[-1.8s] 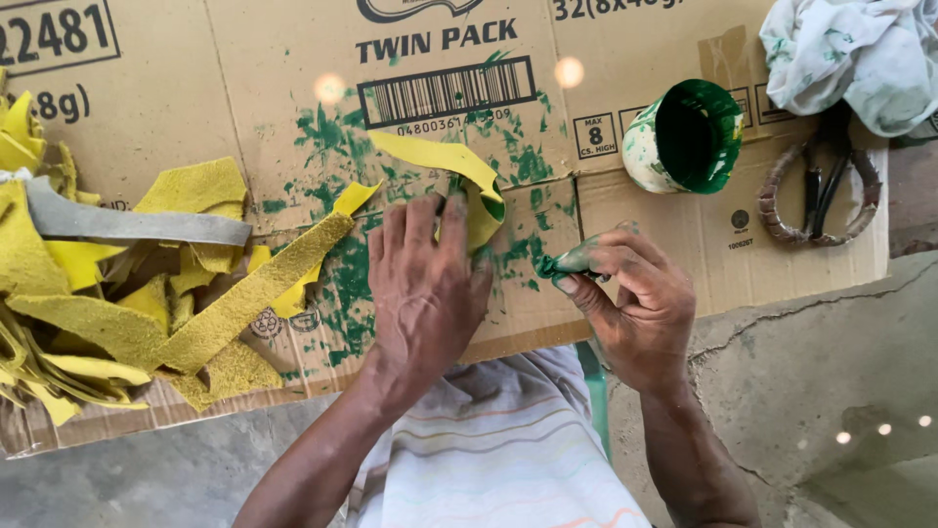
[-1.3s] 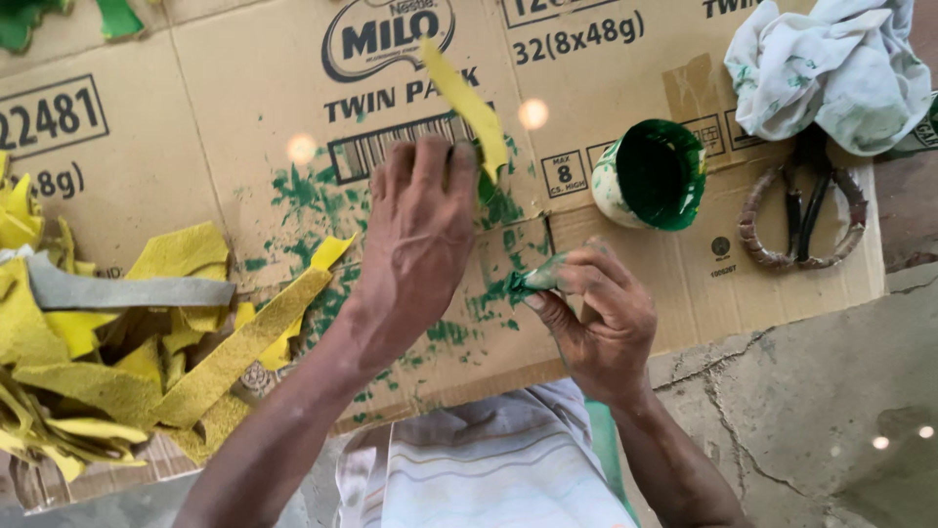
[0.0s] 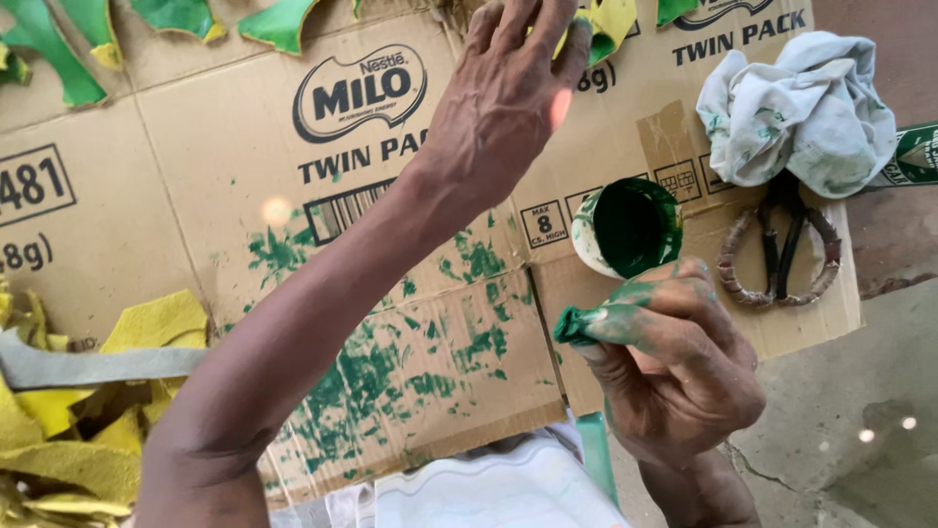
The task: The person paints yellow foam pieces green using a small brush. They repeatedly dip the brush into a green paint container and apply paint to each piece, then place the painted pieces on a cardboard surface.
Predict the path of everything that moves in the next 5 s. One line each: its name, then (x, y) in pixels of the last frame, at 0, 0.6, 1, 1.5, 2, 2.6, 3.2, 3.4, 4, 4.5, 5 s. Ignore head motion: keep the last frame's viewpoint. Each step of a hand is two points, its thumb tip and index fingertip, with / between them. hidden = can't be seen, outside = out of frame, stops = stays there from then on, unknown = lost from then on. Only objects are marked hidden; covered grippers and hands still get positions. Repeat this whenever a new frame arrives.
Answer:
curved yellow foam piece with green paint: (604, 23) (543, 58) stops
small green paint applicator: (575, 326) (466, 425) (378, 415) (363, 410) (477, 422) (484, 326) (500, 320) (510, 304) (379, 210) (387, 212) (373, 214)
long straight foam strip: (223, 411) (223, 411) (223, 411) (196, 446) (318, 300) (381, 318) (364, 338) (364, 338) (373, 314) (380, 314) (382, 309)
left hand: (558, 81)/(574, 28) (394, 421)/(407, 381) (277, 387)/(249, 373) (256, 358)/(247, 339) (433, 369)/(420, 318) (424, 339)/(409, 277) (458, 166)/(414, 86) (407, 177)/(371, 96) (441, 416)/(426, 349) (419, 424)/(425, 359) (442, 434)/(462, 378)
right hand: (575, 332)/(603, 311) (471, 424)/(495, 406) (384, 421)/(390, 403) (373, 414)/(374, 401) (466, 428)/(495, 412) (483, 336)/(500, 322) (496, 326)/(515, 307) (517, 319)/(521, 297) (391, 214)/(386, 201) (395, 210)/(389, 198) (379, 214)/(375, 199)

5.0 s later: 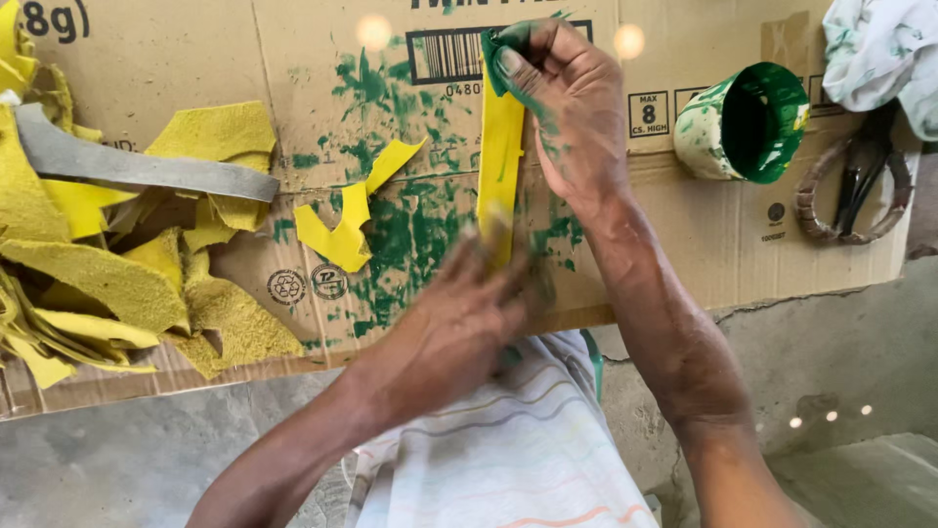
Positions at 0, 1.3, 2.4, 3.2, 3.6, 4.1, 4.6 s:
small green paint applicator: (497, 56) (679, 163) (503, 167) (500, 183) (504, 127) (505, 31) (502, 172)
long straight foam strip: (498, 164) (515, 174) (498, 181) (502, 188) stops
left hand: (511, 326)/(548, 269) (482, 241)/(497, 185) (482, 307)/(479, 230) (486, 309)/(481, 232) (486, 311)/(481, 232) (485, 314)/(481, 236) (484, 306)/(480, 245)
right hand: (504, 58)/(506, 36) (693, 163)/(703, 157) (514, 162)/(513, 150) (499, 183)/(499, 178) (504, 135)/(506, 124) (504, 29)/(511, 25) (512, 172)/(509, 163)

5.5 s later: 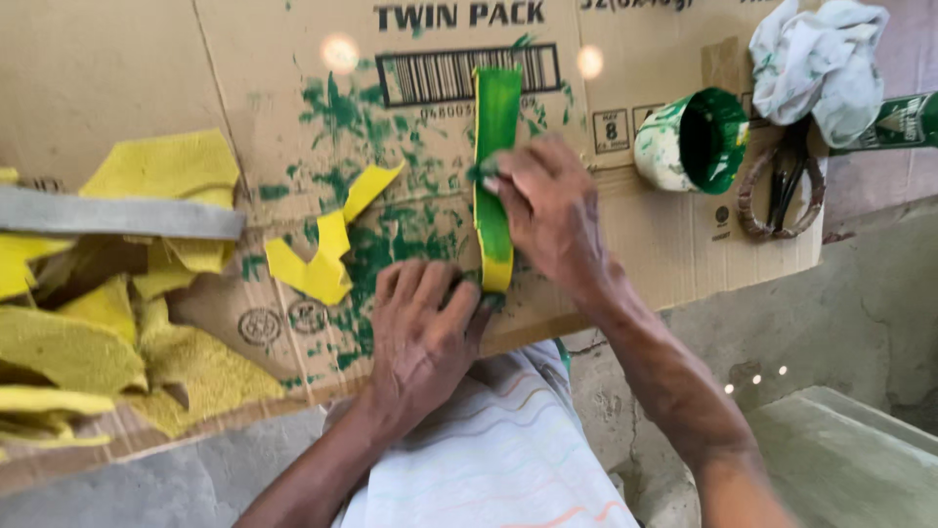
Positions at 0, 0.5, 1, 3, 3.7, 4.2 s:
small green paint applicator: (485, 173) (502, 242) (504, 304) hidden outside (614, 167)
long straight foam strip: (492, 180) (493, 183) (493, 183) (493, 183) (493, 183) (523, 161)
left hand: (490, 305)/(474, 295) (487, 315)/(487, 296) (472, 320)/(474, 297) (465, 318)/(463, 285) (509, 294)/(465, 223) (548, 230)/(538, 118)
right hand: (493, 194)/(494, 181) (509, 245)/(508, 235) (517, 302)/(508, 292) unknown

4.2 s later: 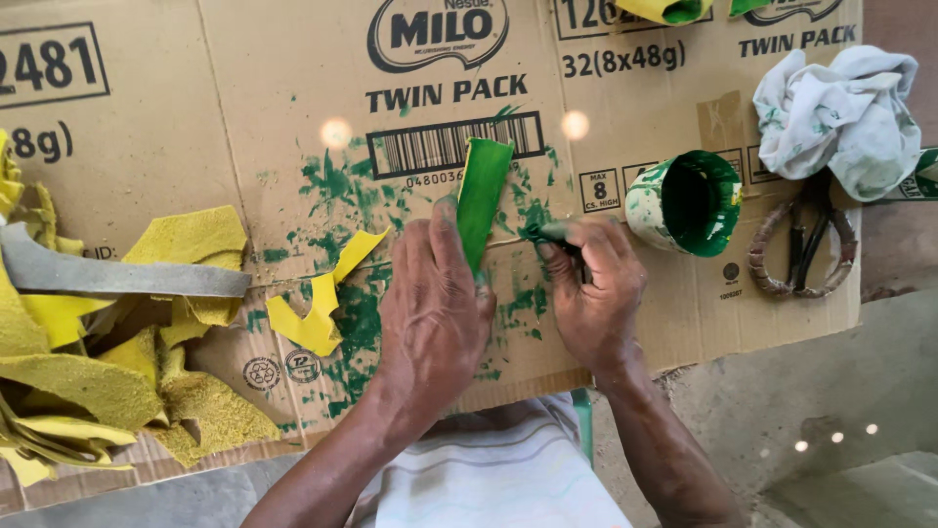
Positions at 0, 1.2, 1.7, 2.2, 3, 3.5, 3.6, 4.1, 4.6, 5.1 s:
small green paint applicator: (539, 233) (555, 239) (566, 259) (533, 307) (488, 313) (506, 300) (500, 300) (500, 301) (510, 294) (570, 270)
long straight foam strip: (475, 227) (510, 1) hidden hidden hidden hidden hidden hidden hidden hidden
V-shaped foam piece: (309, 324) (309, 324) (309, 324) (323, 302) (346, 266) (336, 310) (347, 315) (419, 299) (422, 310) (438, 268)
small tapered yellow foam scrap: (358, 251) (358, 251) (358, 251) (358, 251) (373, 253) (383, 232) (383, 232) (404, 226) (172, 141) (172, 141)
left hand: (481, 292)/(440, 202) (487, 14)/outside (532, 231)/(510, 191) (316, 240)/(315, 228) (350, 273)/(340, 254) (333, 319)/(309, 284) (341, 307)/(324, 283) (374, 243)/(365, 236) (400, 282)/(423, 257) (442, 337)/(457, 288)
right hand: (541, 242)/(553, 231) (557, 249)/(566, 243) (597, 264)/(561, 252) (550, 315)/(528, 298) (504, 312)/(497, 290) (521, 301)/(516, 278) (517, 302)/(512, 279) (514, 300)/(510, 278) (528, 294)/(522, 270) (591, 277)/(586, 256)

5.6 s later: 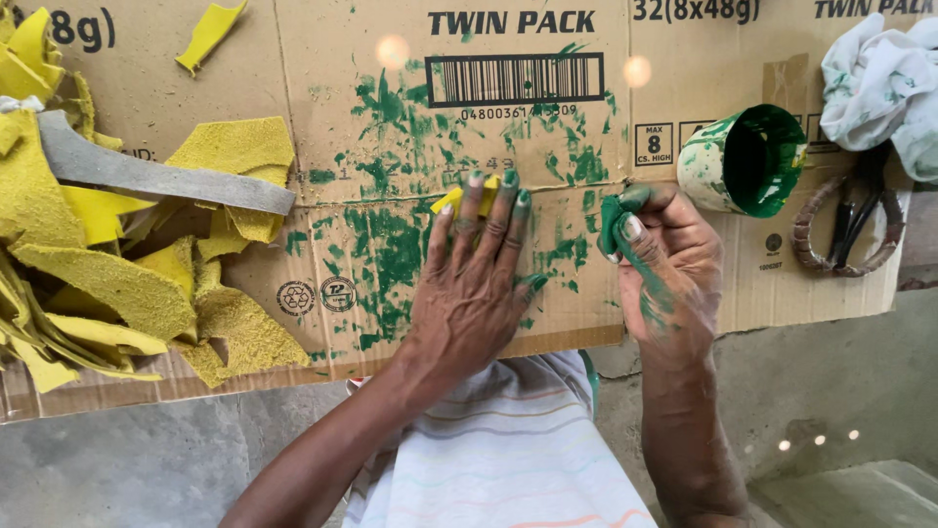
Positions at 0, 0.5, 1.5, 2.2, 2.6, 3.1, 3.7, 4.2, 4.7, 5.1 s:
small green paint applicator: (613, 224) (616, 229) (542, 193) (601, 185) (660, 231) (544, 220) (539, 245) (548, 206) (519, 227) (506, 236)
V-shaped foam piece: (476, 197) (509, 211) (506, 212) (525, 199) (544, 226) (539, 216) (531, 212) (529, 217) (528, 206) (525, 215)
left hand: (528, 282)/(519, 199) (486, 225)/(507, 176) (493, 301)/(487, 232) (513, 224)/(508, 179) (494, 226)/(515, 194) (485, 246)/(523, 202) (482, 240)/(511, 205) (482, 244)/(504, 207) (471, 233)/(488, 199) (457, 222)/(477, 186)
right hand: (633, 227)/(628, 205) (636, 231)/(634, 206) (559, 190)/(553, 177) (627, 195)/(617, 169) (680, 238)/(675, 217) (556, 238)/(561, 224) (546, 259)/(551, 243) (546, 229)/(550, 214) (521, 244)/(522, 226) (511, 248)/(513, 228)

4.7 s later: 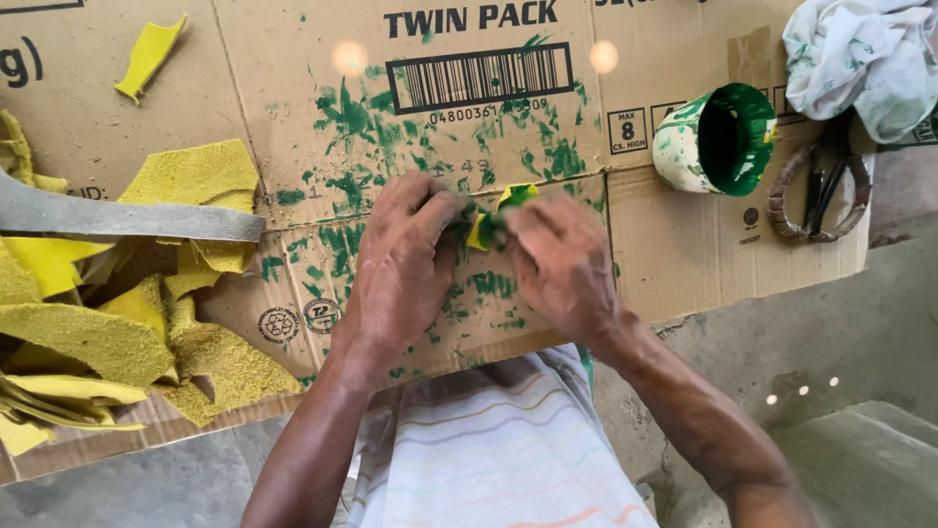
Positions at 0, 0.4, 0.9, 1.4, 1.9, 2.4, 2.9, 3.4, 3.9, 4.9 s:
small green paint applicator: (495, 226) (483, 237) (487, 214) (484, 215) (559, 229) (537, 164) (524, 279) (513, 299) (569, 155) (555, 263)
V-shaped foam piece: (503, 205) (500, 214) (499, 196) (496, 199) (512, 208) (516, 210) (516, 209) (519, 209) (516, 203) (525, 255)
left hand: (446, 238)/(460, 201) (430, 228)/(447, 190) (446, 247)/(452, 208) (429, 242)/(436, 206) (459, 247)/(474, 198) (467, 246)/(481, 194) (474, 248)/(482, 196) (474, 250)/(484, 201) (479, 256)/(481, 206) (456, 248)/(462, 206)
right hand: (499, 244)/(498, 226) (489, 248)/(489, 229) (496, 231)/(497, 212) (492, 225)/(484, 207) (567, 243)/(571, 232) (548, 168)/(557, 159) (531, 275)/(536, 264) (524, 301)/(527, 291) (569, 165)/(581, 160) (553, 273)/(558, 264)

